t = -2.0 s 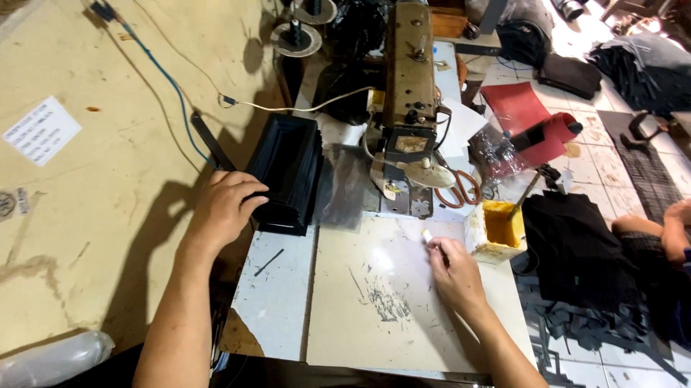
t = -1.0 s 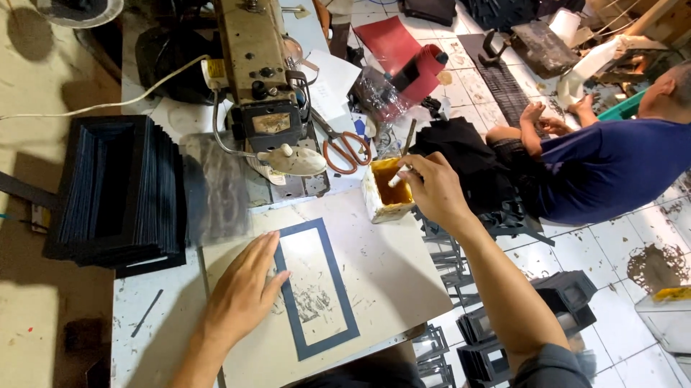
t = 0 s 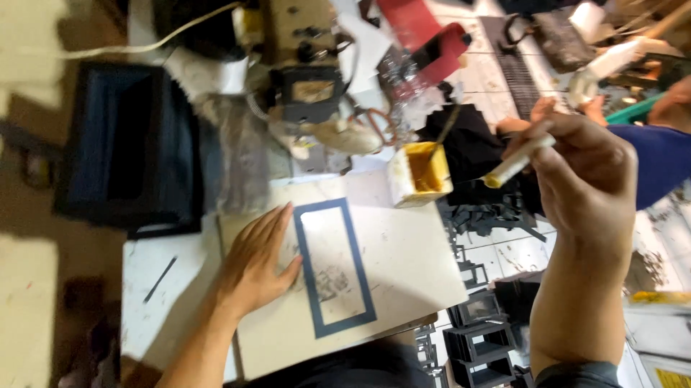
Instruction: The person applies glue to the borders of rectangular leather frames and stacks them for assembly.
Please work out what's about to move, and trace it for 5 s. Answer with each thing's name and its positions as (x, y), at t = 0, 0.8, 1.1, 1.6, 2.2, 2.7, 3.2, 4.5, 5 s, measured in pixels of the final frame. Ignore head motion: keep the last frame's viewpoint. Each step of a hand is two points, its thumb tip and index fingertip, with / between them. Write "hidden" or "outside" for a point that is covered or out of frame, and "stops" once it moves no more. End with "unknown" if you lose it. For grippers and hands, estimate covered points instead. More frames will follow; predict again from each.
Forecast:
white glue applicator stick: (518, 162) (317, 201) (317, 209) (319, 246) (329, 302) (333, 279) (309, 205) (431, 235) (430, 167)
black rectangular leather frame: (334, 266) (334, 266) (334, 266) (334, 266) (334, 266) (334, 266) (334, 266) (329, 258) (349, 283)
left hand: (299, 260)/(287, 202) (304, 261)/(286, 199) (303, 259)/(286, 198) (301, 260)/(286, 199) (304, 259)/(285, 200) (303, 259)/(286, 201) (300, 254)/(285, 199) (316, 267)/(307, 222) (268, 306)/(285, 307)
right hand: (541, 146)/(533, 131) (322, 196)/(319, 191) (323, 206)/(321, 198) (329, 246)/(322, 234) (342, 305)/(328, 292) (344, 278)/(335, 264) (317, 201)/(314, 192) (446, 236)/(440, 225) (437, 161)/(436, 153)

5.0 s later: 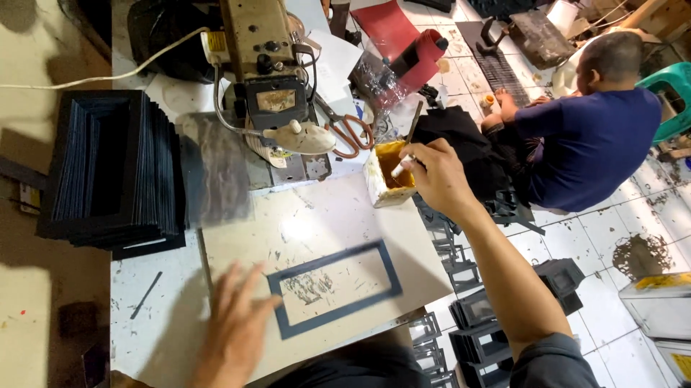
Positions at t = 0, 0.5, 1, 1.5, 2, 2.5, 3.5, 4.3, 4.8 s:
white glue applicator stick: (401, 167) (407, 170) (313, 267) (295, 263) (304, 302) (377, 241) (404, 163) (277, 213) (280, 225)
black rectangular leather frame: (335, 289) (336, 283) (336, 283) (336, 283) (336, 283) (338, 277) (305, 273) (295, 270) (295, 270)
left hand: (258, 321)/(276, 320) (280, 310)/(273, 263) (289, 302)/(279, 261) (287, 299)/(277, 265) (289, 294)/(279, 267) (297, 298)/(289, 264) (274, 270)/(253, 230) (274, 264)/(245, 213) (274, 263)/(244, 212)
right hand: (407, 161)/(405, 153) (412, 163)/(411, 158) (325, 263)/(316, 252) (306, 260)/(296, 248) (318, 301)/(305, 291) (398, 238)/(393, 233) (408, 155)/(407, 150) (283, 209)/(281, 201) (284, 220)/(281, 212)

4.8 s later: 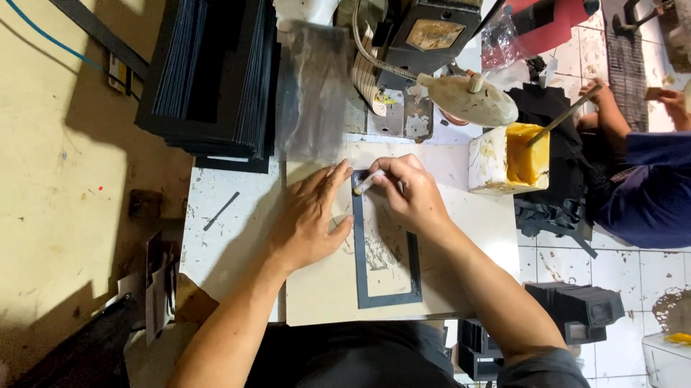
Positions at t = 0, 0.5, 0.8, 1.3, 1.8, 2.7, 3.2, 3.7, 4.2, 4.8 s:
white glue applicator stick: (368, 182) (369, 236) (372, 272) (382, 304) (533, 172) (531, 162) (380, 235) (362, 233) (360, 277) (436, 192)
black rectangular leather frame: (387, 238) (387, 238) (387, 238) (387, 238) (386, 239) (408, 256) stops
left hand: (351, 219)/(342, 158) (350, 219)/(340, 159) (350, 216)/(339, 158) (349, 215)/(338, 158) (393, 303)/(393, 280) (336, 253)/(334, 216) (345, 243)/(342, 223) (344, 229)/(336, 216) (346, 227)/(335, 212) (346, 224)/(342, 208)
right hand: (375, 178)/(373, 169) (380, 237)/(372, 227) (382, 276)/(373, 261) (399, 322)/(382, 297) (543, 170)/(546, 159) (542, 154)/(541, 150) (392, 238)/(388, 225) (377, 237)/(370, 220) (378, 285)/(369, 272) (449, 210)/(447, 199)

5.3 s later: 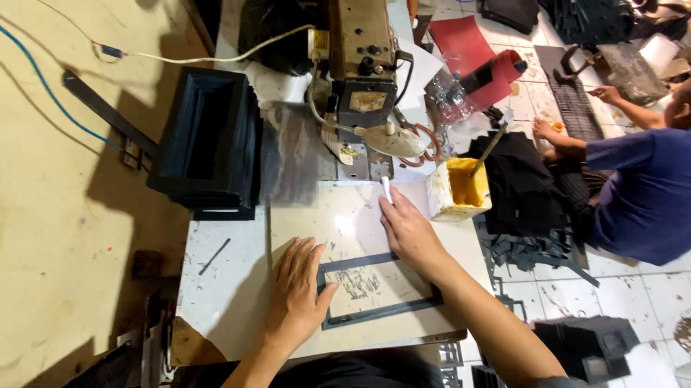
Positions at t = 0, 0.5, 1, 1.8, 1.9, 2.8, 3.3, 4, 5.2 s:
clear plastic sheet: hidden hidden (302, 159) (328, 264) (357, 295) (382, 295) stops
left hand: (336, 285)/(319, 244) (313, 193)/(302, 167) (297, 175)/(298, 186) (245, 290)/(246, 276) (281, 301)/(286, 287) (329, 300)/(322, 315) (329, 299)/(316, 317) (326, 301)/(315, 316) (325, 308)/(320, 320)
right hand: (383, 219)/(381, 198) (374, 234)/(371, 217) (354, 223)/(349, 205) (413, 277)/(393, 239) (429, 296)/(421, 295) (441, 290)/(442, 290) (433, 287)/(439, 287) (429, 284)/(437, 288) (437, 289)/(441, 293)

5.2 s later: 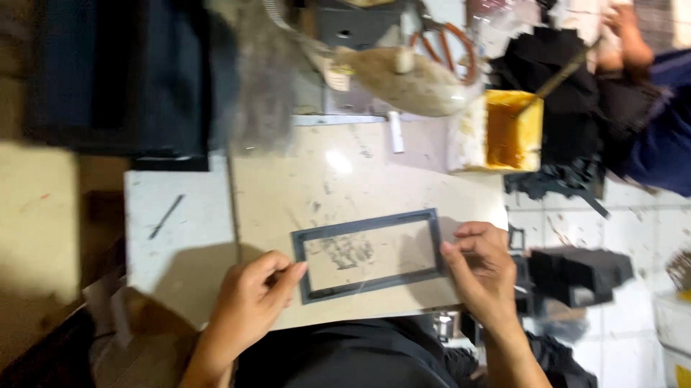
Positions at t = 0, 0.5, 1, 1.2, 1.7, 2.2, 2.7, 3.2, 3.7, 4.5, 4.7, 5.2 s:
left hand: (302, 272)/(296, 281) (311, 256)/(296, 272) (309, 259)/(296, 275) (307, 258)/(296, 269) (304, 259)/(293, 274) (304, 260)/(294, 268) (309, 260)/(294, 277) (304, 262)/(288, 279) (305, 258)/(285, 272) (328, 304)/(318, 284) (323, 304)/(310, 284) (316, 307)/(304, 284)
right hand: (442, 253)/(445, 257) (442, 243)/(450, 246) (438, 241)/(447, 247) (438, 242)/(444, 247) (437, 242)/(445, 248) (437, 248)/(444, 252) (438, 244)/(448, 250) (433, 244)/(443, 250) (434, 242)/(442, 239) (425, 268)/(462, 222) (408, 267)/(443, 215) (306, 229)/(316, 153)

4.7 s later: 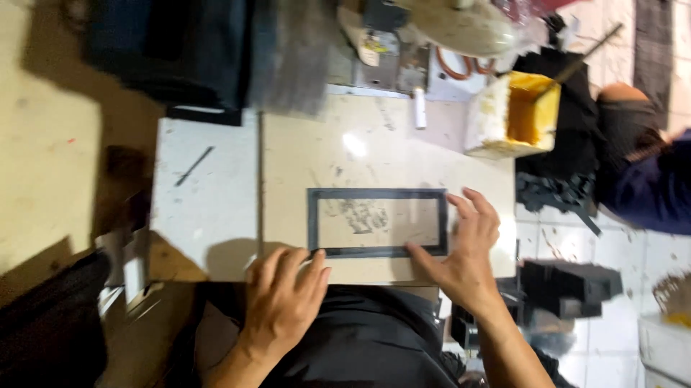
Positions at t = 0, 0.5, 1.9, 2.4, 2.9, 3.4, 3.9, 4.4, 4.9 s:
black rectangular leather frame: (377, 223) (377, 223) (377, 223) (377, 223) (377, 223) (370, 227) (454, 269) (623, 325) (500, 307)
clear plastic sheet: (377, 223) (377, 223) (377, 223) (377, 223) (377, 223) (369, 226) (450, 267) (617, 323) (498, 306)
left hand: (329, 275)/(318, 254) (324, 275)/(313, 251) (413, 242)/(410, 205) (420, 248)/(418, 199) (404, 225)/(405, 189) (319, 216)/(299, 186) (415, 225)/(410, 188) (509, 255)/(512, 200) (418, 233)/(421, 211)
right hand: (412, 246)/(451, 197) (319, 200)/(339, 124) (429, 199)/(464, 167) (427, 215)/(456, 180) (414, 210)/(441, 156) (384, 202)/(406, 139) (392, 363)/(454, 262) (666, 362)/(678, 359) (526, 319)/(525, 314)

